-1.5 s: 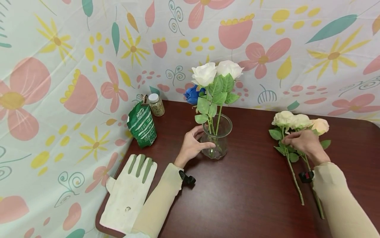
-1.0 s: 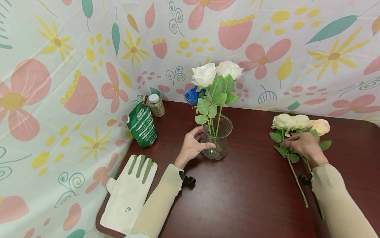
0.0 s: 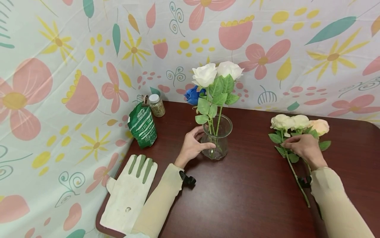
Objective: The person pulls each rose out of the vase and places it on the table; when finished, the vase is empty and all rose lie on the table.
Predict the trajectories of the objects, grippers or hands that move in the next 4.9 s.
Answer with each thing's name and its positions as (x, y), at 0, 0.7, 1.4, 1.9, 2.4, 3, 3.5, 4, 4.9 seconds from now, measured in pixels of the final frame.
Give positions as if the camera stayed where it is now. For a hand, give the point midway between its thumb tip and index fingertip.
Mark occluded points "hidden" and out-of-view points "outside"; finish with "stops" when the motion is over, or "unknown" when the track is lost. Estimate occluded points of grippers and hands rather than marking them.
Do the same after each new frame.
white rose: (221, 109) (221, 109) (221, 109) (221, 109) (221, 109) (221, 109) (220, 109) (223, 108) (228, 104)
right hand: (291, 145) (290, 138) (278, 129) (263, 123) (245, 117) (229, 111) (224, 110) (226, 109) (232, 103)

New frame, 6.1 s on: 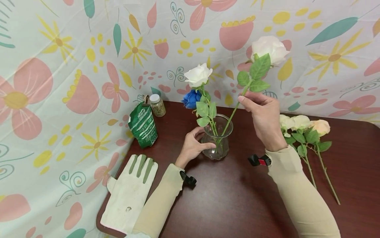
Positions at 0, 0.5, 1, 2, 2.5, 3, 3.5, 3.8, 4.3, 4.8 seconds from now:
white rose: (242, 97) (252, 92) (264, 89) (297, 81) (312, 87) (301, 102) (287, 119) (281, 127) (274, 140) (272, 147)
right hand: (246, 96) (256, 91) (269, 86) (304, 77) (317, 83) (304, 100) (291, 116) (284, 123) (276, 134) (274, 141)

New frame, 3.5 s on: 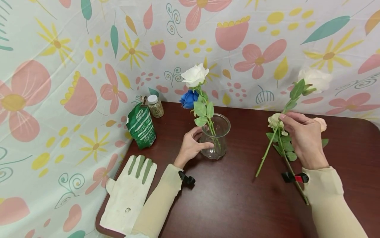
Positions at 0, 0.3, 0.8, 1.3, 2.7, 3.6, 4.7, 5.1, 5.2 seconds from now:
white rose: (281, 117) (276, 125) (270, 138) (268, 145) (267, 147) (267, 151) stops
right hand: (287, 114) (281, 122) (273, 133) (272, 139) (273, 145) (274, 138) (262, 123) (246, 119) (242, 118)

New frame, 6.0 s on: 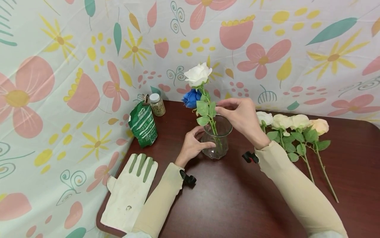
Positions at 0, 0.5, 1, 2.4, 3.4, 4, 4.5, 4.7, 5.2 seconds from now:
white rose: (209, 105) (209, 105) (209, 104) (217, 98) (231, 88) (245, 82) (262, 76) (272, 72) (293, 69)
right hand: (222, 106) (216, 102) (214, 101) (222, 91) (239, 80) (255, 73) (274, 67) (283, 64) (305, 61)

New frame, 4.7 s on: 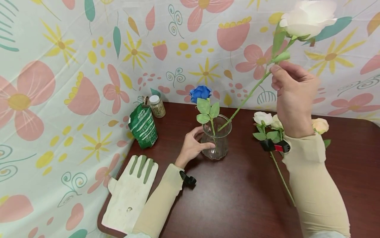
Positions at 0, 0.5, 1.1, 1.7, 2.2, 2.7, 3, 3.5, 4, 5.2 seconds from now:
white rose: (269, 73) (290, 69) (305, 71) (290, 90) (273, 109) (262, 122) (259, 130) (254, 136) (253, 140) (255, 145)
right hand: (280, 65) (301, 61) (316, 65) (298, 83) (282, 99) (271, 113) (266, 118) (261, 125) (258, 128) (257, 134)

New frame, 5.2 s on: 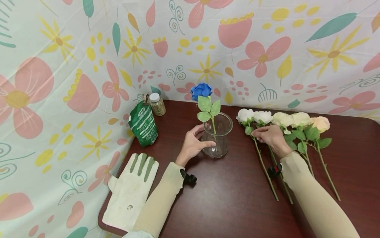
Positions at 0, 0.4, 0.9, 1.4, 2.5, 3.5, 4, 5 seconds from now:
right hand: (258, 133) (258, 134) (256, 134) (257, 131) (250, 118) (222, 119) (218, 120) (218, 117)

